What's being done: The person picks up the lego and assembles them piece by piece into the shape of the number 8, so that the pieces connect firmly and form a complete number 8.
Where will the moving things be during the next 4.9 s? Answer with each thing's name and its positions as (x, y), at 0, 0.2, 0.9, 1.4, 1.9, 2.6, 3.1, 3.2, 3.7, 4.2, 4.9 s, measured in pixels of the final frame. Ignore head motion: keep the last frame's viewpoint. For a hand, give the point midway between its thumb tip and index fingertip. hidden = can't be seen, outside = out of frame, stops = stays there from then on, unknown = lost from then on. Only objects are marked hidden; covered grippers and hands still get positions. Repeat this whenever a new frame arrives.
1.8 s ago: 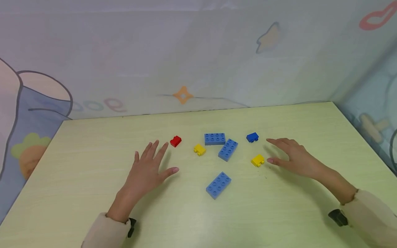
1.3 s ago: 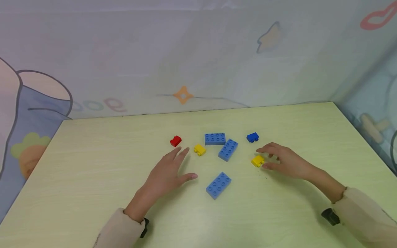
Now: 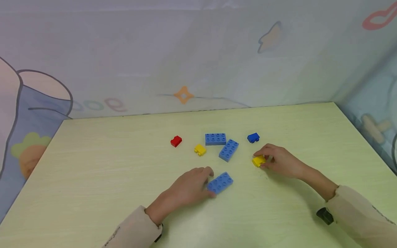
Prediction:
long light blue lego brick: (220, 184) (220, 181) (220, 180) (220, 179) (219, 176) (219, 176) (220, 175) (220, 176) (220, 176) (219, 175) hidden
small yellow lego brick: (259, 161) (259, 161) (259, 161) (258, 162) (258, 162) (252, 162) (235, 170) (232, 171) stops
left hand: (212, 182) (209, 177) (208, 174) stops
right hand: (253, 160) (253, 159) (254, 159) (253, 159) (252, 161) (247, 160) (231, 168) (229, 169) stops

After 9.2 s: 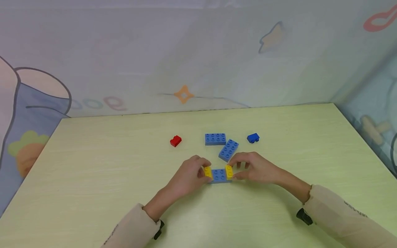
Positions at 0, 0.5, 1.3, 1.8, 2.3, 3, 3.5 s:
right hand: (227, 170) (227, 170) (227, 170) (227, 170) (227, 170) (232, 156) (236, 146)

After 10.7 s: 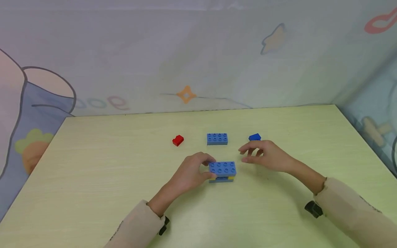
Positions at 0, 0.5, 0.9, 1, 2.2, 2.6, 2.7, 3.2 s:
small dark blue lego brick: (255, 138) (255, 138) (255, 138) (255, 139) (251, 150) (251, 150) (251, 150) hidden
right hand: (238, 155) (253, 140) (253, 139) (253, 140) (244, 150) stops

